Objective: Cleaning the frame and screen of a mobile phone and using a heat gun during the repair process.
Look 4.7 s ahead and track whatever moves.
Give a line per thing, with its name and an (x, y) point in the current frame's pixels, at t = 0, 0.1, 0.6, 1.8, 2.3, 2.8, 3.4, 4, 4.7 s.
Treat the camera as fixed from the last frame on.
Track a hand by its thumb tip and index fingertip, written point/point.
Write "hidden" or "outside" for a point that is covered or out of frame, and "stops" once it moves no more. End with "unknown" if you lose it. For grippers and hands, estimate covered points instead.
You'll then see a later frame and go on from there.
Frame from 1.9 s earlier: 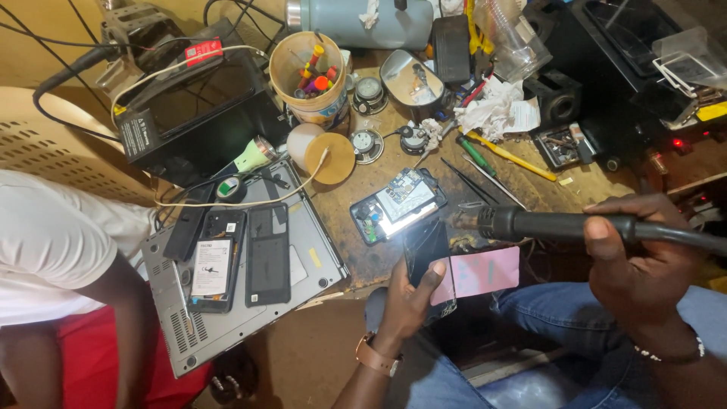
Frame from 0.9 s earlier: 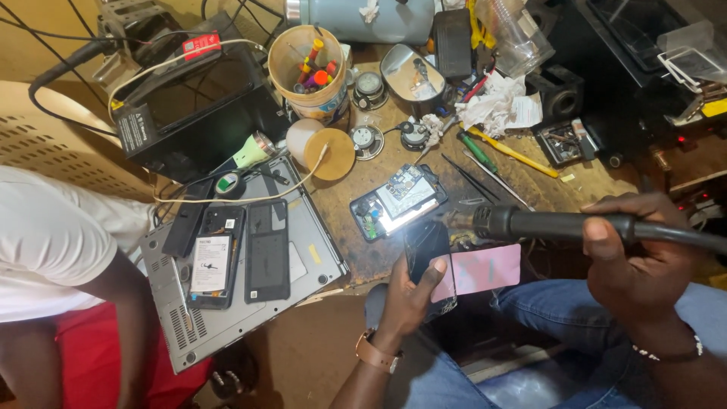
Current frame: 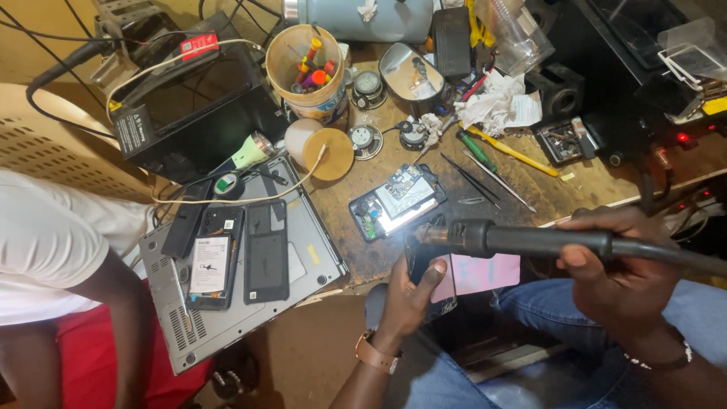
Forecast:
black heat gun: (528, 241) (527, 243) (527, 246) (545, 230) (553, 224) (548, 224) (528, 238) (530, 240) (552, 227)
right hand: (572, 247)/(569, 225) (570, 250)/(567, 227) (569, 251)/(567, 230) (586, 229)/(588, 216) (596, 222)/(598, 213) (591, 221)/(594, 209) (568, 243)/(569, 224) (572, 244)/(571, 226) (590, 222)/(595, 213)

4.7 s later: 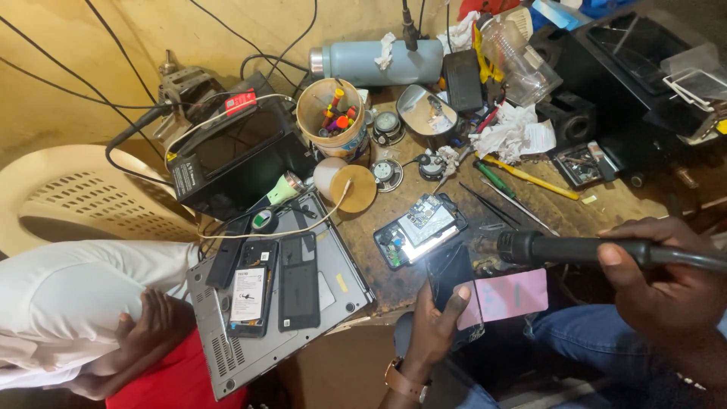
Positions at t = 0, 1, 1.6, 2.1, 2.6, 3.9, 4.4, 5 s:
black heat gun: (570, 250) (546, 270) (552, 264) (565, 254) (576, 249) (556, 260) (583, 241) outside
cracked phone screen with frame: (454, 291) (457, 294) (457, 294) (457, 293) (456, 293) (458, 296) (452, 289) (439, 291)
left hand: (464, 285)/(453, 254) (467, 287)/(459, 262) (467, 286)/(463, 263) (466, 286)/(459, 258) (465, 287)/(453, 257) (467, 286)/(463, 262) (454, 286)/(443, 269) (439, 284)/(430, 271)
right hand: (608, 244)/(613, 234) (584, 273)/(585, 254) (594, 267)/(594, 248) (604, 253)/(607, 239) (618, 241)/(622, 233) (597, 260)/(597, 245) (637, 226)/(638, 225) outside

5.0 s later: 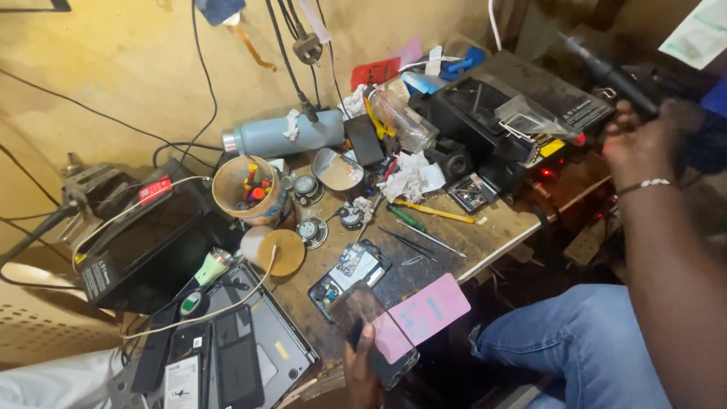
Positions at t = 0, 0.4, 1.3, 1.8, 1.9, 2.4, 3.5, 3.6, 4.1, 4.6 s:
black heat gun: (619, 80) (612, 89) (607, 62) hidden hidden hidden hidden hidden hidden hidden
cracked phone screen with frame: (374, 333) (373, 333) (374, 331) (378, 330) (381, 330) (396, 342) (405, 350) (400, 348) (402, 353) (415, 361)
pink plastic card: (420, 317) (419, 315) (421, 314) (406, 336) (409, 327) (416, 315) (422, 310) stops
left hand: (369, 326)/(364, 315) (362, 327)/(364, 310) (362, 327)/(366, 313) (372, 338)/(365, 318) (376, 344)/(361, 326) (362, 336)/(394, 319) (370, 341)/(409, 331) (360, 329)/(427, 332) (361, 337)/(428, 332) (393, 375)/(375, 349)
right hand: (673, 105)/(639, 103) (649, 127)/(624, 134) (598, 169)/(593, 151) (406, 323)/(413, 324) (406, 311)/(416, 317) (393, 297)/(399, 307) (398, 290)/(412, 304) (400, 290)/(413, 303) (400, 296)/(410, 305) (396, 294)/(412, 304)

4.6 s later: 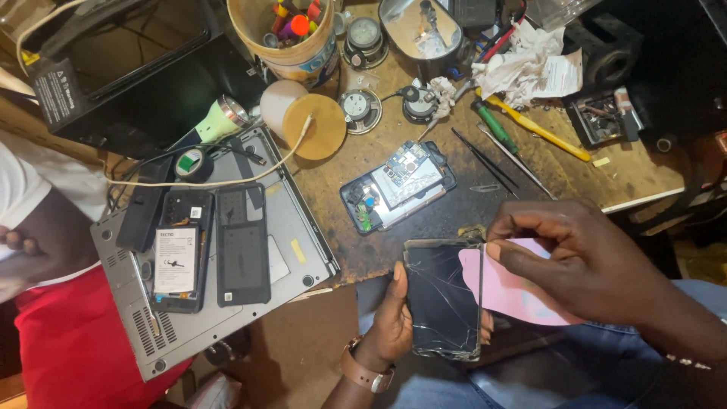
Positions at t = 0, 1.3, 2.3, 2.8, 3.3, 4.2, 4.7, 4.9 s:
cracked phone screen with frame: (443, 299) (452, 305) (455, 316) (462, 322) stops
pink plastic card: (521, 285) (534, 285) (553, 299) (552, 309) (551, 308) (547, 308) stops
left hand: (413, 303)/(402, 274) (414, 307)/(408, 277) (412, 275)/(493, 315) (422, 309)/(451, 295) (424, 309)/(451, 297) (422, 290)/(465, 308) (430, 282)/(492, 331) (430, 285)/(475, 312)
right hand: (487, 249)/(507, 269) (495, 252)/(512, 272) (509, 273)/(524, 286) (507, 278)/(528, 291) (504, 280)/(530, 293) (502, 277)/(519, 288) (502, 283)/(525, 293) (502, 285)/(526, 298)

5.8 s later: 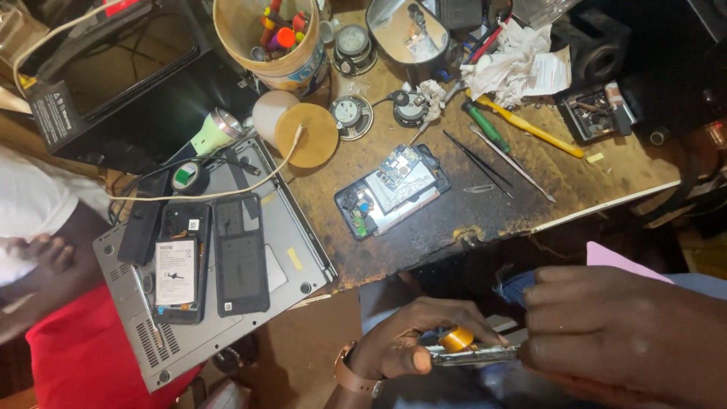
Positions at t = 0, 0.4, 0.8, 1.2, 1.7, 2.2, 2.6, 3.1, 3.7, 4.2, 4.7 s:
cracked phone screen with frame: (471, 356) (469, 355) (469, 352) (452, 325) (433, 299) (429, 307) (428, 303) (373, 266) (366, 262) (373, 268) (366, 265)
pink plastic card: (619, 261) (615, 262) (610, 261) (561, 317) (523, 285) (521, 291) (525, 289) (517, 361) (489, 374) (496, 355) (495, 244)
left hand: (421, 357)/(498, 345) (422, 353)/(498, 345) (426, 352)/(498, 344) (411, 306)/(485, 310) (386, 260)/(473, 294) (386, 259)/(471, 299) (383, 256)/(470, 295) (319, 251)/(398, 235) (312, 258)/(390, 229) (313, 259)/(390, 222) (306, 259)/(379, 214)
right hand: (528, 367)/(557, 372) (525, 367)/(548, 372) (517, 360)/(540, 368) (536, 306)/(529, 304) (497, 256)/(508, 257) (491, 259)/(497, 262) (492, 251)/(489, 257) (457, 304)/(445, 306) (458, 317)/(435, 297) (449, 303)/(446, 307) (518, 202)/(506, 208)

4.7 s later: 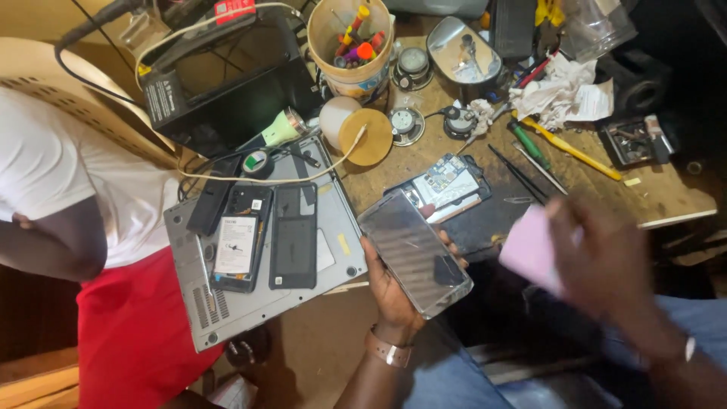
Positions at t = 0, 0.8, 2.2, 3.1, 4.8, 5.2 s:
cracked phone screen with frame: (415, 253) (455, 261) (496, 313) (432, 260) (414, 247) (405, 242)
pink plastic card: (534, 248) (580, 199) stops
left hand: (362, 241)/(430, 210) (435, 281)/(439, 220) (454, 273)/(550, 288) (392, 243)/(453, 227) (372, 237)/(422, 218) (373, 245)/(420, 222)
right hand: (559, 211)/(546, 217) (488, 311)/(505, 233) (540, 293)/(467, 262) outside unknown

